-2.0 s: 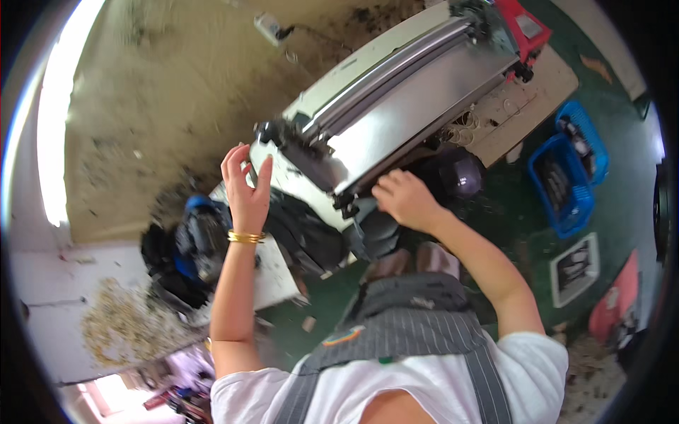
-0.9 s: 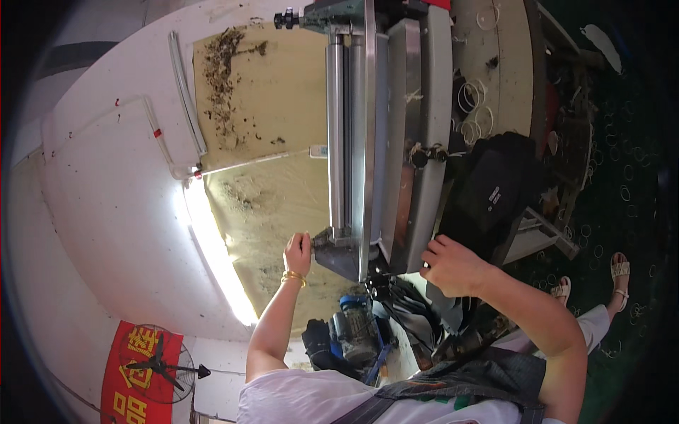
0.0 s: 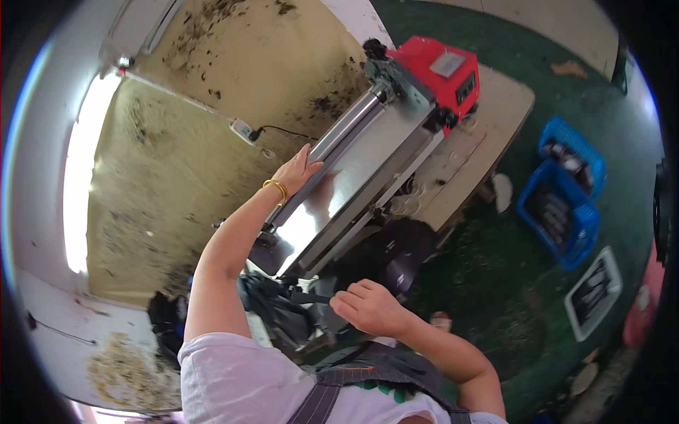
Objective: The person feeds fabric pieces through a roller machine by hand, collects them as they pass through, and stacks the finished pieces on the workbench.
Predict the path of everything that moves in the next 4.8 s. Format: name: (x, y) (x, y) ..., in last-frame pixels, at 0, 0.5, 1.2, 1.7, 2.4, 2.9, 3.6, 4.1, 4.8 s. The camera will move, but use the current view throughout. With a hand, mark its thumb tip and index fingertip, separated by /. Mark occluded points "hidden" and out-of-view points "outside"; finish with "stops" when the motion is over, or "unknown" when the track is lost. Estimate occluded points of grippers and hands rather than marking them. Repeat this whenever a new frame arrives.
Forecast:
black fabric piece: (316, 300) (351, 231) (330, 205) (263, 152) hidden hidden hidden hidden hidden
black fabric piece: hidden hidden hidden (345, 247) (351, 187) (285, 140) hidden hidden hidden
black fabric piece: hidden hidden hidden hidden hidden hidden (355, 206) (297, 169) (221, 157)
left hand: (317, 156)/(304, 140) (311, 147)/(306, 134) (287, 159)/(287, 144) (227, 120)/(229, 107) (311, 157)/(312, 161) (246, 107)/(242, 94) (317, 167)/(314, 174) (257, 137)/(260, 137) (208, 155)/(208, 148)
right hand: (345, 311)/(338, 303) (364, 222)/(366, 216) (350, 289)/(341, 282) (369, 240)/(365, 230) (349, 263)/(342, 254) (350, 289)/(343, 280) (338, 225)/(343, 217) (358, 289)/(346, 282) (316, 134)/(316, 130)

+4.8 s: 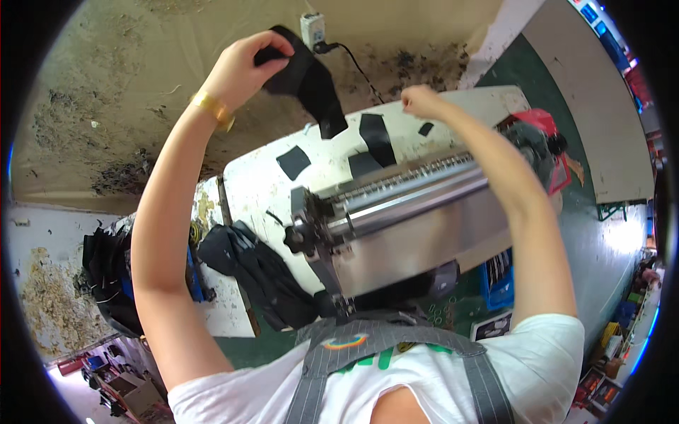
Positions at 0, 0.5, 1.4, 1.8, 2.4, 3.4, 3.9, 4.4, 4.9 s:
black fabric piece: (306, 83) (252, 131) (359, 95) (387, 121) (356, 127) (328, 140) hidden hidden hidden
black fabric piece: hidden hidden hidden hidden hidden hidden (439, 267) (420, 231) (404, 146)
left hand: (282, 64)/(287, 50) (232, 120)/(233, 106) (342, 68)/(345, 5) (361, 69)/(414, 34) (353, 89)/(383, 57) (310, 84)/(309, 55) (342, 95)/(345, 94) (401, 165)/(388, 161) (389, 13)/(383, 18)
right hand: (405, 111)/(405, 105) (373, 141)/(389, 126) (446, 280)/(445, 275) (471, 125)/(468, 108) (395, 60)/(376, 54) (380, 292)/(378, 280) (453, 269)/(453, 261) (422, 290)/(429, 285) (388, 300)/(381, 294)

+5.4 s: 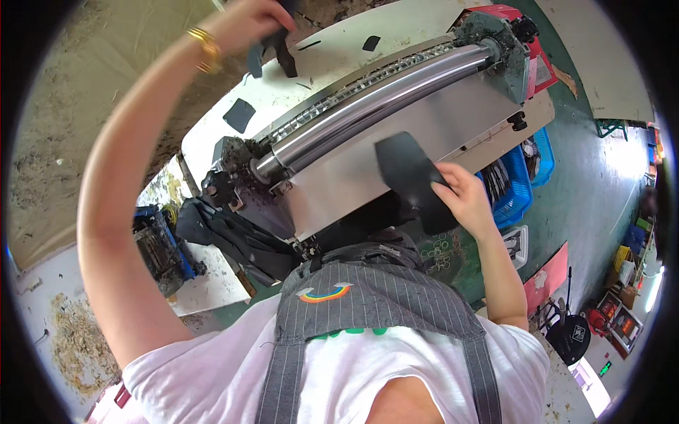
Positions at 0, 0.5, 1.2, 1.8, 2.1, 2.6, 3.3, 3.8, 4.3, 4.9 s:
black fabric piece: (414, 180) (392, 137) hidden hidden hidden hidden hidden hidden hidden hidden
black fabric piece: hidden hidden (402, 164) (359, 92) (314, 45) hidden hidden hidden hidden hidden
black fabric piece: hidden hidden hidden hidden (416, 193) (390, 140) hidden hidden hidden hidden
black fabric piece: hidden hidden hidden hidden hidden hidden (406, 165) (375, 141) (316, 59) hidden
black fabric piece: hidden hidden hidden hidden hidden hidden hidden hidden (371, 242) (402, 142)
left hand: (290, 31)/(290, 26) (327, 26)/(312, 14) (347, 45)/(331, 52) outside outside (346, 50)/(342, 48) (317, 23)/(319, 26) (344, 23)/(339, 20) outside (350, 65)/(344, 62)
right hand: (434, 185)/(434, 166) (353, 230)/(348, 222) (422, 161)/(424, 149) (352, 227)/(343, 218) (432, 197)/(432, 184) (359, 226)/(355, 215) (421, 156)/(426, 144) (361, 213)/(364, 189) (410, 220)/(408, 210) (383, 212)/(385, 204)

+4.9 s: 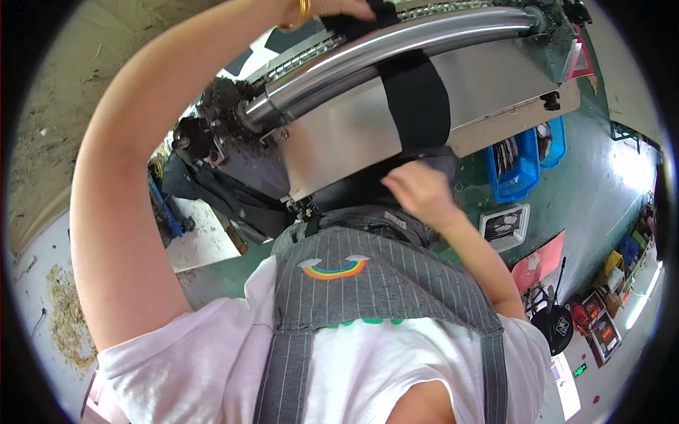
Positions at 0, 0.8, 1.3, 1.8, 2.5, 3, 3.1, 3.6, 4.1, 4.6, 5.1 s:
black fabric piece: hidden (414, 135) (383, 87) (307, 0) hidden hidden hidden hidden hidden hidden hidden
black fabric piece: hidden hidden hidden (347, 207) (400, 102) outside outside hidden hidden hidden hidden
black fabric piece: hidden hidden hidden hidden hidden (421, 193) (451, 181) (402, 106) outside (118, 51) (170, 127)
left hand: (357, 8)/(350, 5) outside outside unknown
right hand: (388, 179)/(392, 170) (426, 112)/(435, 97) (337, 192)/(333, 170) (380, 193)/(372, 188) (349, 196)/(347, 189) (442, 178)/(445, 161) (463, 179)/(465, 162) (456, 145)/(466, 132) (357, 194)/(345, 177) (367, 192)/(356, 177) (376, 193)/(368, 180)

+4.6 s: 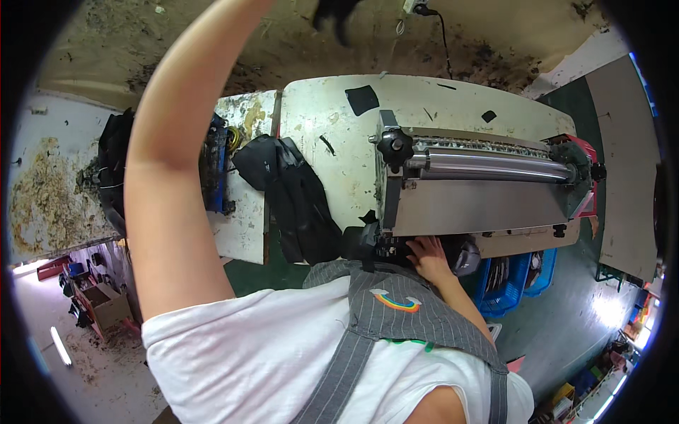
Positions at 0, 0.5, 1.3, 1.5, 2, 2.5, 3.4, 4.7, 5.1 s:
black fabric piece: (335, 16) (312, 110) (349, 112) stops
black fabric piece: hidden hidden (411, 274) (413, 273) (413, 273) (415, 271) (474, 205) hidden hidden
black fabric piece: hidden hidden hidden hidden hidden hidden hidden (462, 247) (476, 201)
left hand: outside (328, 158)/(333, 153) (407, 237)/(396, 230) (394, 235)/(389, 229) (392, 238)/(388, 229) (393, 239)/(389, 231) (482, 148)/(470, 139) (459, 66)/(459, 55) (477, 136)/(470, 130)
right hand: (412, 258)/(410, 243) (418, 262)/(418, 249) (438, 281)/(436, 271) (442, 282)/(440, 274) (442, 282)/(442, 274) (445, 281)/(444, 272) (482, 218)/(495, 209) (481, 252)/(485, 246) (435, 250)/(442, 239)

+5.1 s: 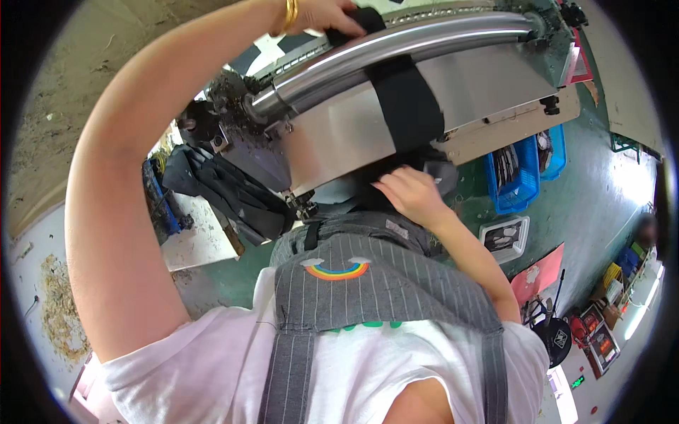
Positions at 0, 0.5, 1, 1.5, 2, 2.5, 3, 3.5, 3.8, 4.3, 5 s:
black fabric piece: (406, 104) outside hidden hidden hidden hidden hidden hidden hidden hidden hidden
black fabric piece: hidden (342, 203) (396, 112) (359, 35) outside hidden hidden hidden hidden hidden hidden
black fabric piece: hidden hidden hidden hidden (343, 208) (398, 111) (345, 19) hidden hidden hidden hidden
black fabric piece: hidden hidden hidden hidden hidden hidden (358, 204) (410, 104) (375, 77) hidden hidden
black fabric piece: hidden hidden hidden hidden hidden hidden hidden hidden hidden (420, 121) (357, 6)
right hand: (381, 183)/(381, 168) (371, 193)/(367, 186) (400, 148)/(412, 140) (345, 189)/(339, 168) (379, 198)/(374, 189) (377, 175)/(388, 168) (395, 192)/(389, 183) (397, 166)/(404, 160) (349, 194)/(346, 188) (434, 111)/(444, 97) (412, 188)/(412, 176)

